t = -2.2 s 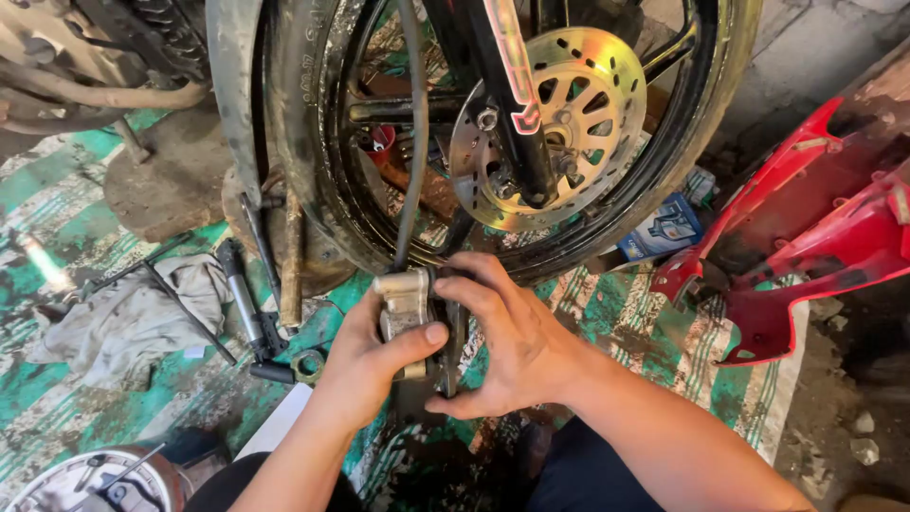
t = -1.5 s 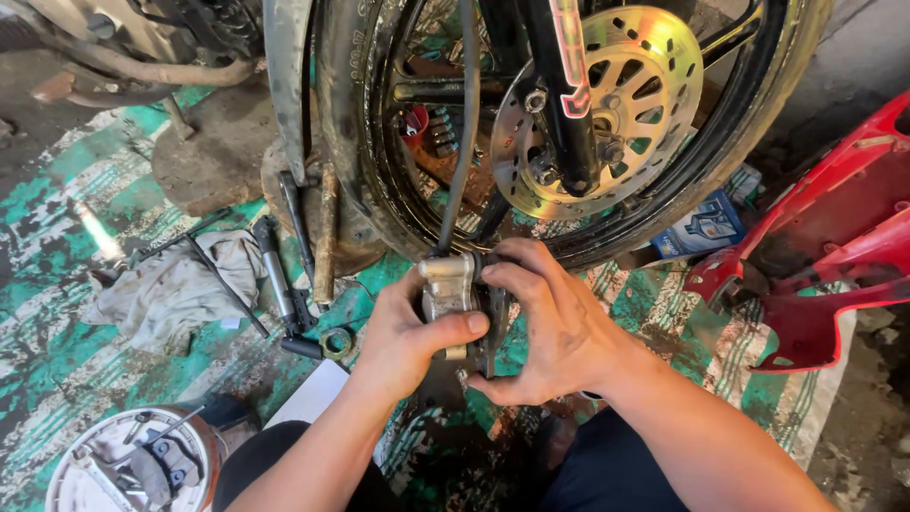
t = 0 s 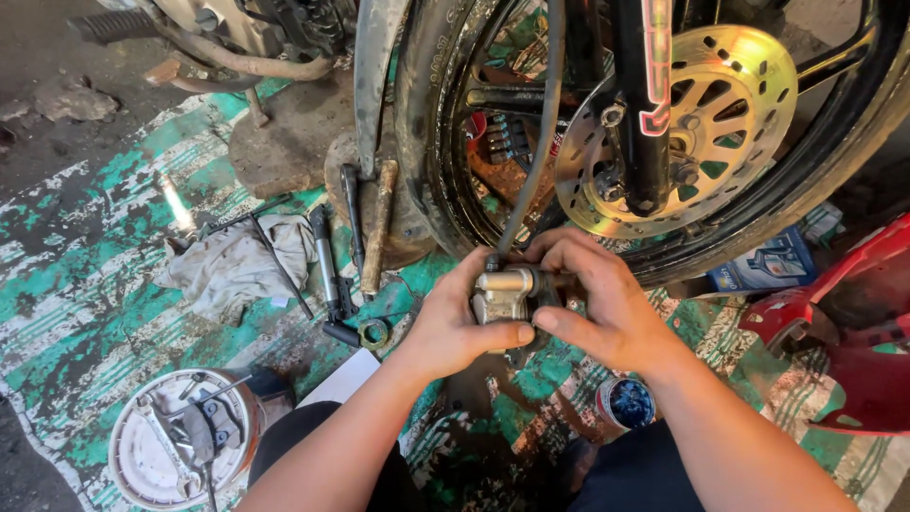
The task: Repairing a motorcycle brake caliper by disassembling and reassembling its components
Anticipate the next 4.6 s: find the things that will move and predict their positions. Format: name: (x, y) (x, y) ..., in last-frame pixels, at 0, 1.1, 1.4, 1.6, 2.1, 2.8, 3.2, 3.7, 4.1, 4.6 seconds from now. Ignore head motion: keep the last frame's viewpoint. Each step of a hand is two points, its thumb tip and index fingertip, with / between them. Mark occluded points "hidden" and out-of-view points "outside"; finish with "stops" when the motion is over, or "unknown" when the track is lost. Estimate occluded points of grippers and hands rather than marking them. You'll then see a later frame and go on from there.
silver brake caliper with dark bracket: (509, 302) (501, 289) (503, 289) (507, 295) (509, 303) (495, 288) (496, 286) (495, 287) (496, 294) (493, 295)
left hand: (539, 345)/(525, 276) (534, 322)/(510, 268) (538, 325)/(507, 267) (521, 327)/(516, 263) (536, 341)/(520, 294) (501, 300)/(509, 262) (505, 299)/(510, 261) (503, 302)/(508, 264) (509, 311)/(509, 268) (509, 312)/(511, 274)
right hand: (533, 323)/(541, 278) (508, 350)/(526, 247) (514, 341)/(525, 255) (536, 320)/(541, 270) (528, 332)/(576, 305) (511, 391)/(539, 257) (511, 370)/(528, 251) (509, 366)/(529, 255) (503, 394)/(538, 257) (494, 391)/(525, 257)

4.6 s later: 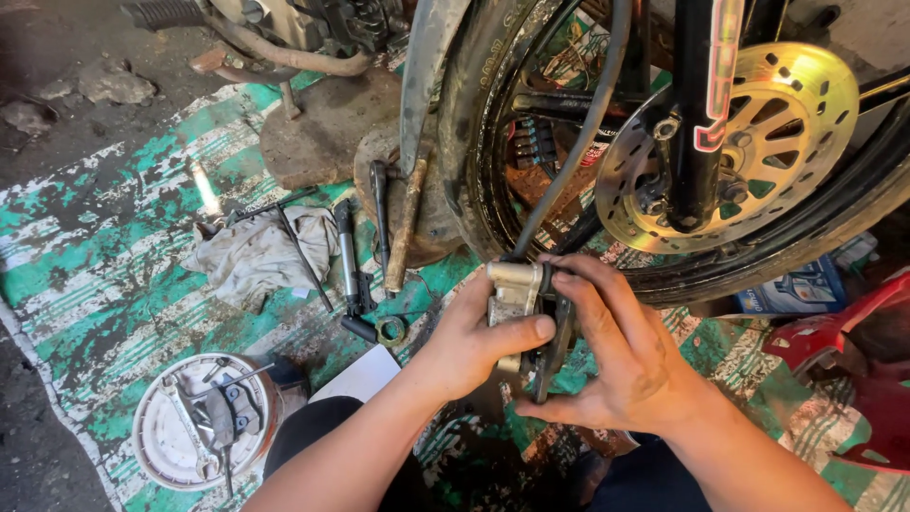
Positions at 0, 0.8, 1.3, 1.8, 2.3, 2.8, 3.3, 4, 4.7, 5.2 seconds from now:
left hand: (538, 330)/(541, 289) (537, 330)/(536, 279) (536, 325)/(539, 293) (540, 320)/(542, 290) (540, 335)/(542, 286) (537, 336)/(532, 287) (559, 340)/(523, 275) (517, 306)/(525, 272) (539, 325)/(535, 279) (535, 331)/(531, 281)
right hand: (517, 408)/(559, 275) (531, 381)/(564, 288) (523, 418)/(564, 274) (532, 426)/(562, 259) (527, 393)/(571, 288) (515, 394)/(566, 294) (592, 316)/(578, 291) (525, 396)/(554, 258) (519, 407)/(558, 272) (523, 382)/(562, 288)

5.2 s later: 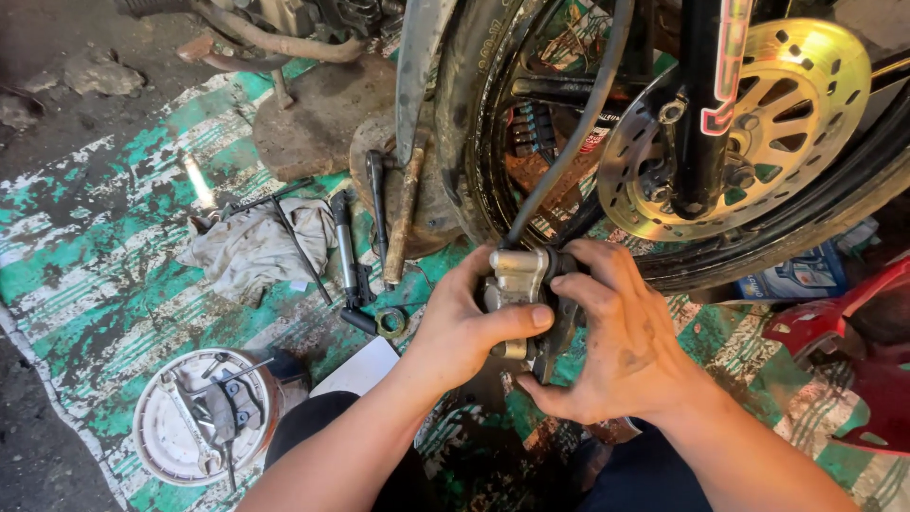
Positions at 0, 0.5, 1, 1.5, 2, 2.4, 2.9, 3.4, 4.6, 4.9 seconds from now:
silver brake caliper with dark bracket: (522, 296) (530, 306) (584, 286) (598, 274) (596, 280) (556, 267) (558, 232) hidden (608, 272) (575, 277)
large silver combination wrench: hidden hidden hidden hidden hidden hidden (400, 200) (400, 200) (493, 190) (493, 219)
left hand: (537, 321)/(532, 270) (547, 335)/(534, 270) (629, 323)/(576, 255) (627, 299)/(601, 239) (626, 304)/(603, 250) (582, 289)/(547, 237) (558, 267)/(562, 215) (577, 296)/(579, 274) (598, 303)/(598, 235) (591, 315)/(584, 234)
right hand: (525, 372)/(565, 277) (530, 376)/(575, 286) (620, 302)/(630, 226) (620, 305)/(635, 233) (625, 311)/(620, 259) (577, 382)/(567, 362) (353, 365)/(353, 358) (307, 334)/(311, 319) (518, 223)/(530, 231) (510, 285)/(510, 290)

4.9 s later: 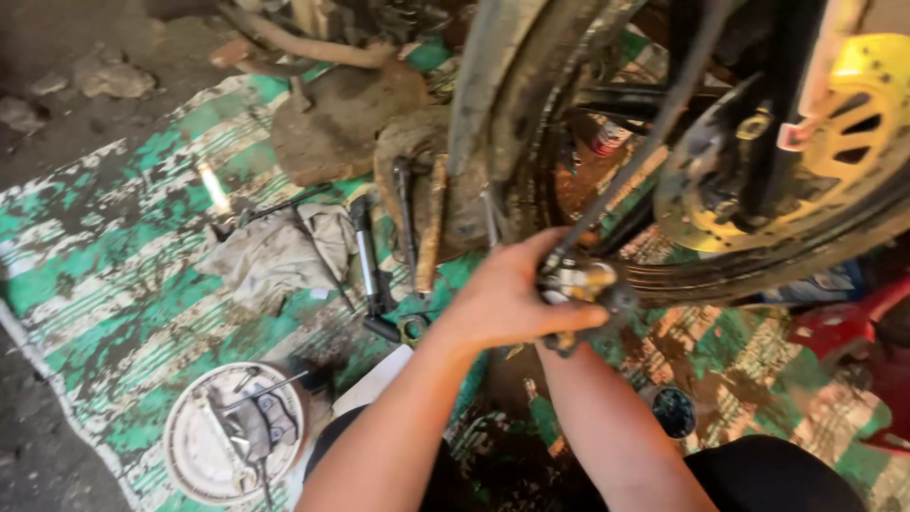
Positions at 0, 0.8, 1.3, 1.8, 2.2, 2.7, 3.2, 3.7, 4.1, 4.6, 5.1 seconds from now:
silver brake caliper with dark bracket: (583, 289) (603, 312) (605, 311) (602, 309) (599, 305) (595, 308) (595, 305) (596, 305) (595, 304) (589, 300) (586, 294)
large silver combination wrench: (493, 228) (728, 359) (795, 386) (730, 346) (713, 364) (773, 394) (751, 379) (709, 384) (741, 421) (820, 436) (745, 384)
left hand: (601, 328)/(590, 246) (630, 303)/(605, 266) (616, 304)/(589, 263) (611, 302)/(587, 263) (605, 296)/(594, 266) (604, 299)/(589, 267) (600, 297)/(588, 270) (603, 296)/(588, 267) (597, 295)/(590, 274) (596, 289)/(580, 262) (585, 281)/(586, 267)
right hand: (508, 291)/(508, 296) (752, 443)/(760, 398) (788, 456)/(817, 430) (736, 438)/(756, 399) (719, 430)/(721, 398) (745, 446)/(754, 407) (759, 451)/(784, 424) (726, 444)/(737, 417) (730, 448)/(749, 418) (760, 461)/(770, 435) (736, 440)/(760, 410)

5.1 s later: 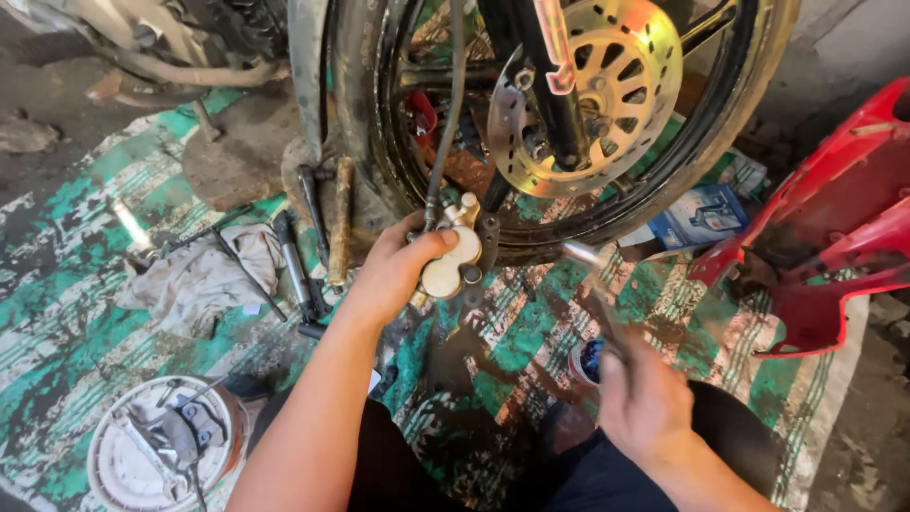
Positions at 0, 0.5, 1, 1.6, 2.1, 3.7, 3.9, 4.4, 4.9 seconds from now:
silver brake caliper with dark bracket: (454, 252) (457, 251) (464, 255) (460, 251) (462, 258) (480, 257) stops
large silver combination wrench: (603, 306) (569, 306) (556, 288) (628, 310) (616, 289) (557, 290) (720, 326) (562, 328) (549, 329)
left hand: (443, 238)/(455, 230) (446, 238)/(458, 228) (461, 246)/(453, 228) (453, 239)/(450, 226) (429, 239)/(476, 230) (463, 239)/(461, 227) (461, 239)/(453, 226) (456, 236)/(447, 224) (461, 234)/(461, 227)
right hand: (610, 359)/(626, 328) (587, 367)/(594, 336) (579, 348)/(587, 315) (614, 365)/(624, 339) (601, 352)/(591, 342) (610, 332)/(601, 305) (655, 353)/(642, 337) (596, 376)/(595, 360) (591, 386)/(590, 365)

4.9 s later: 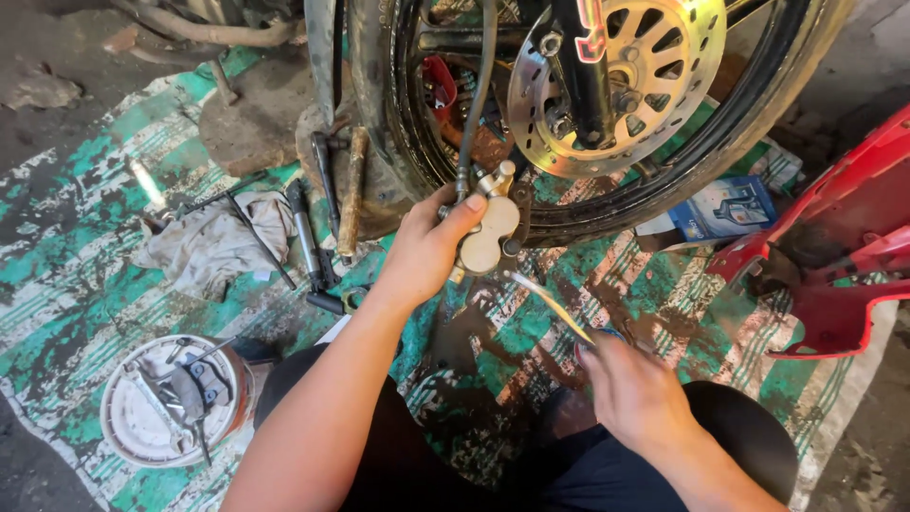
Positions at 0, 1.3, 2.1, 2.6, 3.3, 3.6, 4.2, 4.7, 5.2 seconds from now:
silver brake caliper with dark bracket: (489, 228) (486, 233) (489, 227) (487, 230) (481, 225) (474, 235) (475, 235) (491, 250) (477, 244)
large silver combination wrench: (560, 310) (617, 280) (627, 294) (559, 261) (654, 292) (705, 175) (646, 182) (577, 197) (510, 202)
left hand: (475, 205)/(475, 199) (472, 209)/(474, 201) (472, 207)/(469, 194) (482, 208)/(479, 199) (462, 206)/(469, 194) (437, 209)/(473, 211) (441, 195)/(469, 219) (477, 237)/(498, 201) (496, 261)/(488, 229)
right hand: (600, 370)/(601, 349) (610, 323)/(619, 304) (608, 340)/(618, 328) (589, 313)/(590, 302) (619, 335)/(618, 315) (632, 268)/(650, 255) (562, 270)/(598, 264) (544, 266)/(550, 244) (521, 261)/(523, 257)

